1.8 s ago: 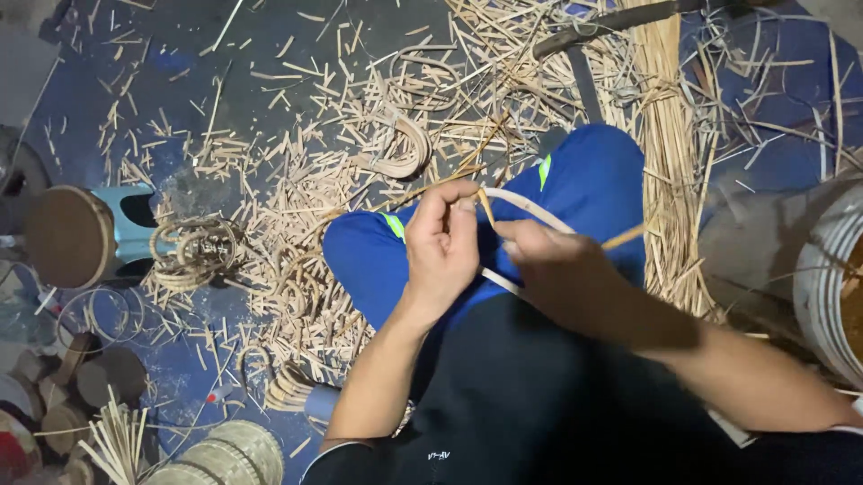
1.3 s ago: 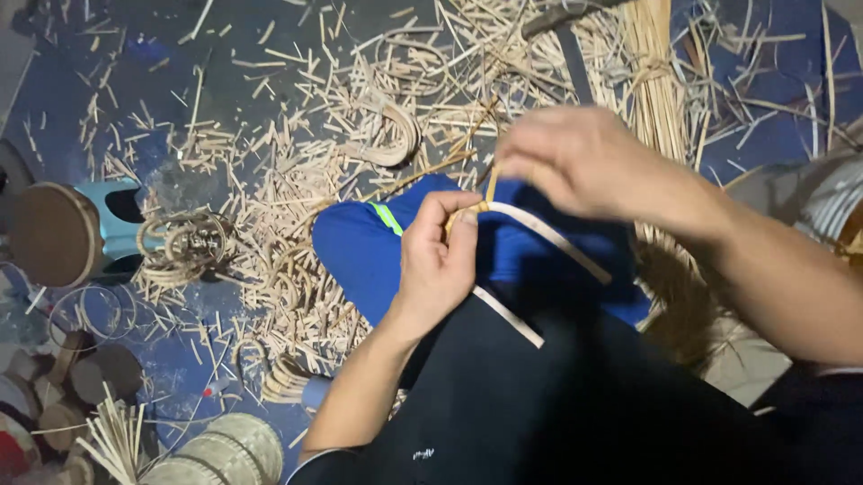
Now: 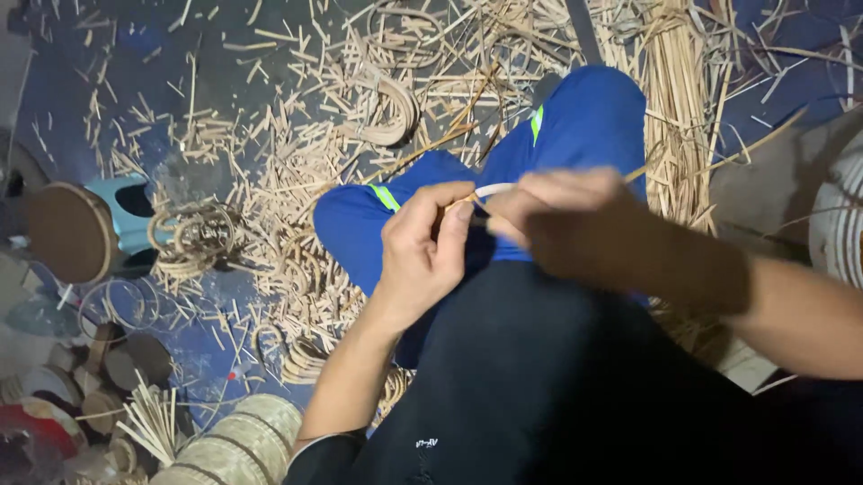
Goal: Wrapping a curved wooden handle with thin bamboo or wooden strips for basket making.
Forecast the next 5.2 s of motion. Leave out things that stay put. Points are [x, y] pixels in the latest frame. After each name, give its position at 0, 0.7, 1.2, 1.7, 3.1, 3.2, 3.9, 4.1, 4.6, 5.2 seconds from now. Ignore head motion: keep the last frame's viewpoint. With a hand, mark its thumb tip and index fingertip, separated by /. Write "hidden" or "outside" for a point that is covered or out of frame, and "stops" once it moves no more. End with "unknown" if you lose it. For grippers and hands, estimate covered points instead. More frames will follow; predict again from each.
U-shaped wooden handle: [485, 191] [485, 209] [483, 207] [478, 202] [488, 215] [470, 205] [483, 199] [471, 199] [477, 205] [492, 222]
thin yellow bamboo strip: [488, 213] [489, 191] [475, 196] [473, 202] [481, 200] [482, 198] [479, 208] [493, 176] [477, 182] [489, 189]
left hand: [468, 204]/[471, 190] [459, 214]/[469, 201] [463, 207]/[468, 201] [457, 204]/[467, 195] [464, 206]/[472, 204] [465, 207]/[476, 203] [455, 200]/[460, 190] [453, 200]/[463, 193] [458, 206]/[472, 199] [475, 221]/[483, 214]
right hand: [507, 234]/[494, 212] [508, 177]/[509, 175] [483, 178]/[494, 171] [495, 191]/[497, 200] [486, 173]/[487, 170] [486, 208]/[491, 197] [492, 244]/[493, 231] [511, 167]/[515, 177] [479, 161]/[482, 171] [497, 150]/[510, 157]

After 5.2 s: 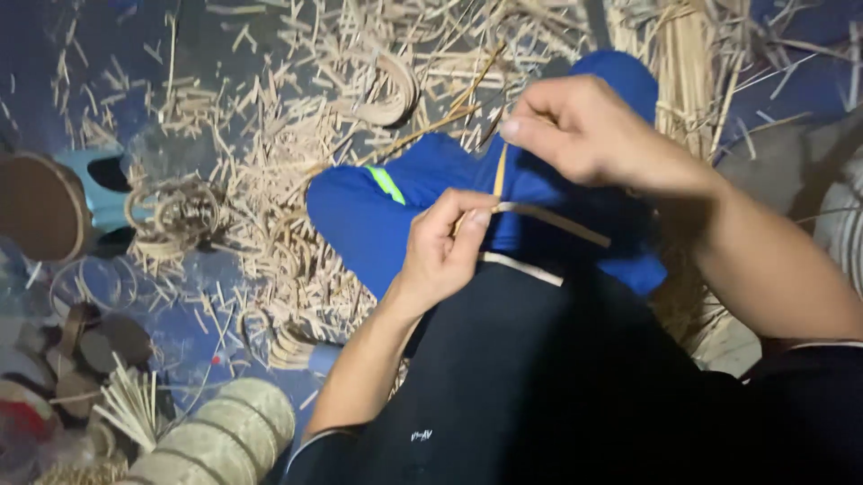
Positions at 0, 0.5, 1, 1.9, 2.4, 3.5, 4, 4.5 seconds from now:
U-shaped wooden handle: [502, 207] [487, 185] [492, 193] [503, 199] [491, 178] hidden [64, 276] [406, 222]
thin yellow bamboo strip: [500, 172] [489, 208] [494, 172] [501, 175] [485, 179] [331, 43] [371, 86] [389, 188]
left hand: [484, 205]/[492, 198] [464, 188]/[474, 181] [469, 192]/[480, 187] [488, 200]/[493, 195] [473, 175]/[479, 167] unknown
right hand: [512, 129]/[524, 138] [512, 251]/[515, 240] [503, 170]/[499, 169] [517, 167]/[516, 160] [518, 200]/[507, 197] outside unknown

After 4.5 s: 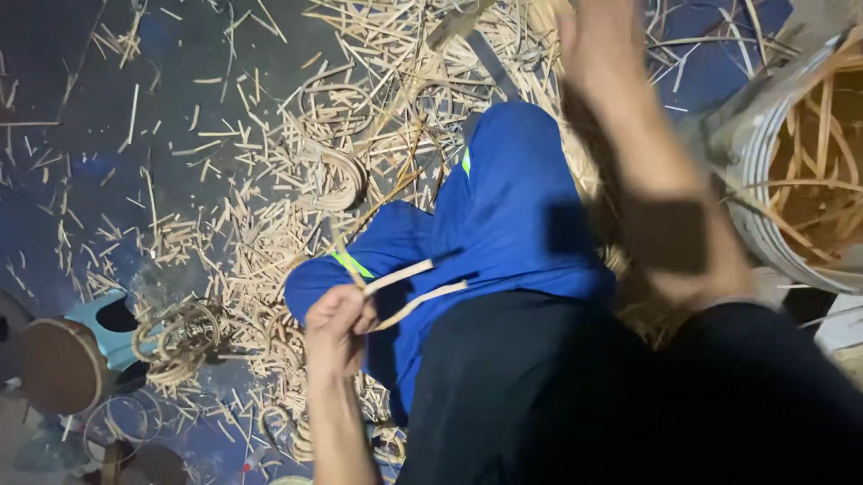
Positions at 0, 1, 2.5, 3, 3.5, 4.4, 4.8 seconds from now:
U-shaped wooden handle: [372, 288] [451, 228] [447, 239] [463, 235] [433, 222] [444, 203] [440, 207]
thin yellow bamboo strip: [348, 263] [429, 149] [474, 179] [467, 210] [481, 243] [498, 218] [483, 243]
dark metal scissors: hidden hidden [535, 232] [613, 230] hidden hidden hidden
left hand: [353, 295]/[361, 296] [437, 235]/[440, 232] [470, 257]/[469, 252] [456, 241]/[455, 233] [485, 255]/[481, 245] [479, 254]/[479, 243] [477, 255]/[476, 242]
right hand: [582, 50]/[581, 23] [564, 203]/[570, 201] [532, 267]/[545, 239] [623, 254]/[641, 254] [483, 237]/[483, 233] [507, 204]/[497, 201] [508, 244]/[495, 239]

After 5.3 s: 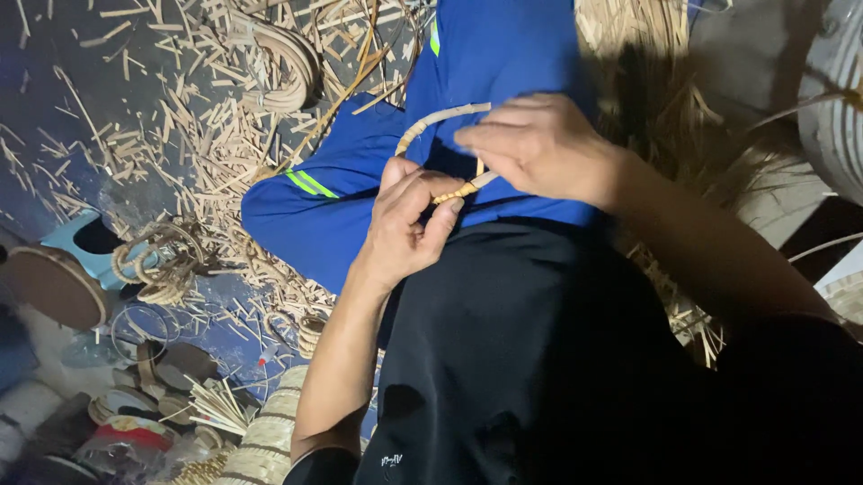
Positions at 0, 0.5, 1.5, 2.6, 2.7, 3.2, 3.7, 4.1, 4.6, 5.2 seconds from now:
thin yellow bamboo strip: [479, 170] [467, 191] [472, 171] [461, 184] [461, 185] [471, 183] [472, 186] [480, 182] [477, 183] [480, 173]
right hand: [472, 156]/[462, 141] [492, 196]/[479, 187] [479, 173]/[475, 154] [483, 168]/[466, 167] [481, 165]/[467, 168] [477, 159]/[484, 180] [497, 164]/[476, 171] [484, 164]/[487, 182] [488, 182]/[470, 173] [481, 158]/[485, 156]

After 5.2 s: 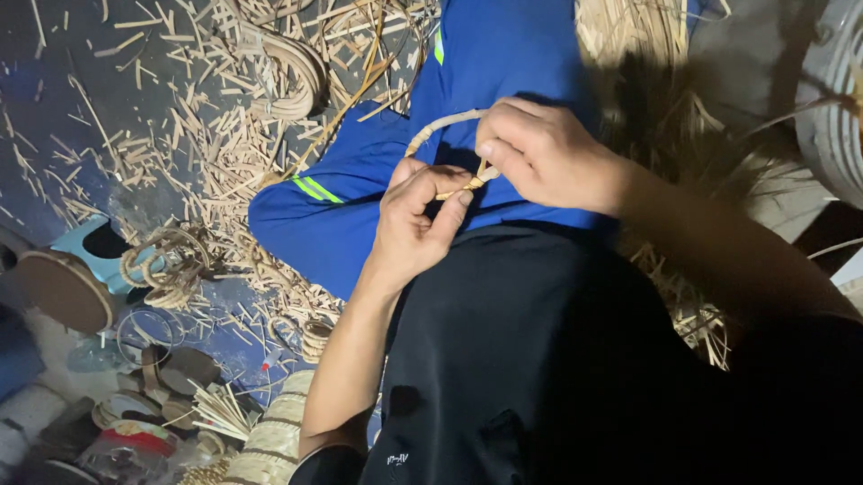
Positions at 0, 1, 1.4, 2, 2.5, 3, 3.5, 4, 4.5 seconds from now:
thin yellow bamboo strip: [480, 172] [469, 174] [471, 184] [465, 188] [468, 187] [464, 187] [462, 180] stops
right hand: [481, 157]/[485, 155] [501, 177]/[484, 163] [490, 175]/[484, 168] [489, 199]/[478, 186] [486, 189]/[483, 178] [476, 187]/[476, 173] [475, 180]/[479, 174] [470, 189]/[469, 164] [485, 189]/[467, 171]

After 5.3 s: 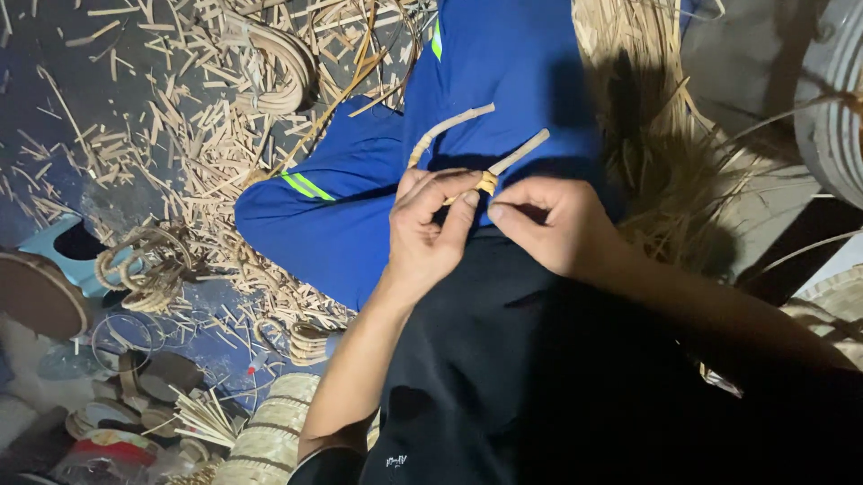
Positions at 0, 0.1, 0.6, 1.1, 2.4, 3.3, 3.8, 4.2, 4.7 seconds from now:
U-shaped wooden handle: [415, 158] [417, 159] [422, 172] [418, 171] [423, 167] [423, 172] [432, 185] [441, 217] [446, 190]
thin yellow bamboo strip: [488, 183] [491, 186] [499, 194] [491, 207] [497, 198] [490, 210] [502, 255] [521, 266] [504, 247]
left hand: [474, 196]/[477, 178] [478, 196]/[482, 178] [485, 202]/[484, 182] [483, 210]/[483, 190] [486, 211]/[486, 195] [482, 217]/[481, 194] [489, 256]/[507, 230] [502, 281]/[498, 275] [491, 255]/[502, 239]
right hand: [499, 208]/[499, 207] [500, 212]/[491, 217] [506, 238]/[499, 226] [513, 214]/[514, 217] [506, 224]/[508, 219] [504, 197]/[498, 194] [518, 230]/[507, 231] [532, 267]/[515, 264] [533, 253]/[537, 241]

